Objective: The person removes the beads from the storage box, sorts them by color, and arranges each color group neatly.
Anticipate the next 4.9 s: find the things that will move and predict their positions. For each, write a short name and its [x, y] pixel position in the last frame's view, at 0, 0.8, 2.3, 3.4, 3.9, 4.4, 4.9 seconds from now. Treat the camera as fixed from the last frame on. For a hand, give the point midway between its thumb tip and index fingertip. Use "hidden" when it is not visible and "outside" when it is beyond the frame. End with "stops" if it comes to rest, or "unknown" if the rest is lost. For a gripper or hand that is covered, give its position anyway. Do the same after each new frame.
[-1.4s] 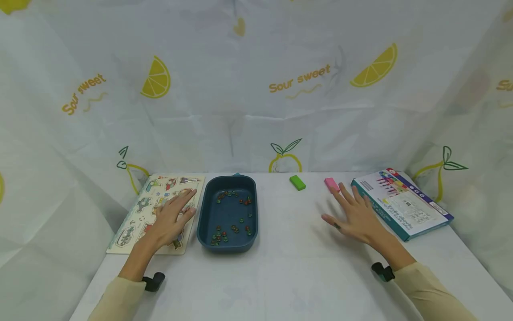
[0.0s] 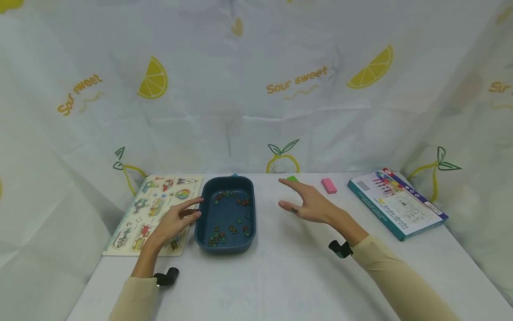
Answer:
green glass bead: [239, 221] [239, 221] hidden [240, 202] [272, 199] [277, 204] [277, 204]
right hand: [286, 193] [239, 202] [244, 222] [246, 205] [277, 202] [283, 204] [283, 206]

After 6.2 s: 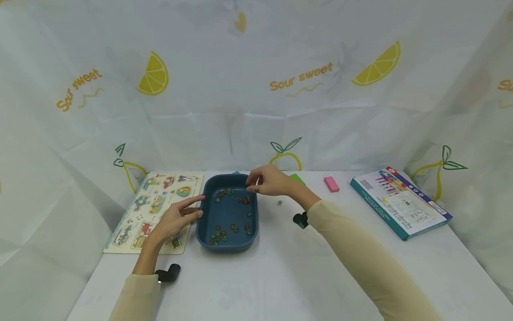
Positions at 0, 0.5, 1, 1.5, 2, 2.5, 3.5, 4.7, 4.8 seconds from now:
green glass bead: [217, 200] [217, 200] [217, 200] [217, 198] [218, 196] [218, 194] [280, 195] [291, 201] [291, 201]
right hand: [253, 189] [223, 194] [222, 199] [221, 200] [222, 203] [222, 195] [286, 196] [288, 192] [280, 189]

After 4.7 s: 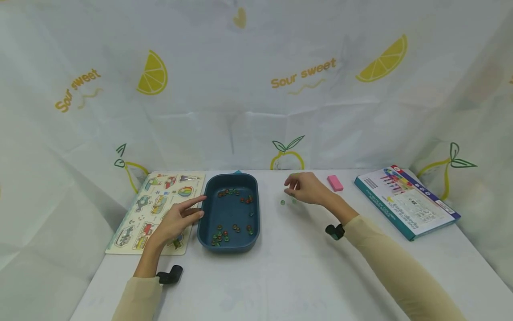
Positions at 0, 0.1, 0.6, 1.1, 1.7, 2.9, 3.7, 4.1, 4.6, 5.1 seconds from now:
green glass bead: [231, 191] [231, 191] [231, 191] hidden hidden [294, 194] [304, 201] stops
right hand: [291, 192] [282, 188] [239, 184] [233, 188] [235, 190] [298, 196] [310, 203] [310, 203] [290, 184] [239, 184]

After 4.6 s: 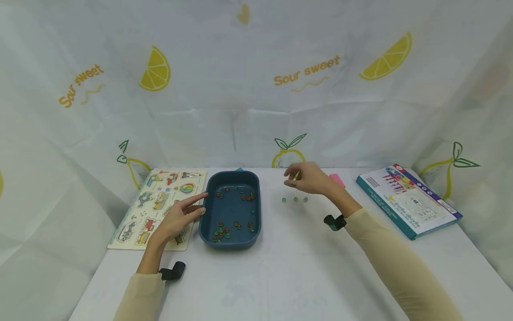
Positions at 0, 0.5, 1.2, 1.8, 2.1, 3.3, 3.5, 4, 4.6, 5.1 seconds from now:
red glass bead: [221, 196] [221, 196] hidden hidden [220, 193] [284, 208] stops
right hand: [291, 182] [241, 182] [225, 195] [225, 196] [226, 192] [289, 208] [290, 210] [290, 212] [280, 195] [230, 192]

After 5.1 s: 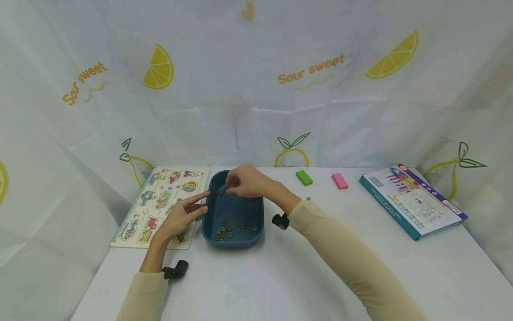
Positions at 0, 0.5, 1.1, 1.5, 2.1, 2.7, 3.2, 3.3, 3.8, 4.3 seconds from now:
red glass bead: [221, 193] [221, 193] [220, 193] [220, 193] [260, 195] [297, 210] stops
right hand: [232, 192] [226, 189] [226, 193] [226, 193] [265, 195] [302, 211] [301, 212] [301, 212] [302, 206] [257, 185]

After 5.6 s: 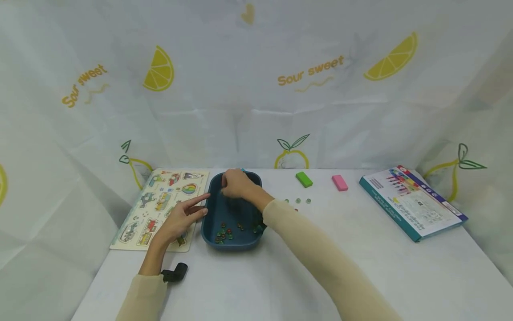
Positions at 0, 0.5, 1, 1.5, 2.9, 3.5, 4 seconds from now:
red glass bead: [224, 192] [267, 198] [305, 212] [302, 212] hidden [302, 210] [302, 210]
right hand: [229, 190] [272, 198] [310, 214] [308, 213] [247, 178] [240, 186] [235, 184]

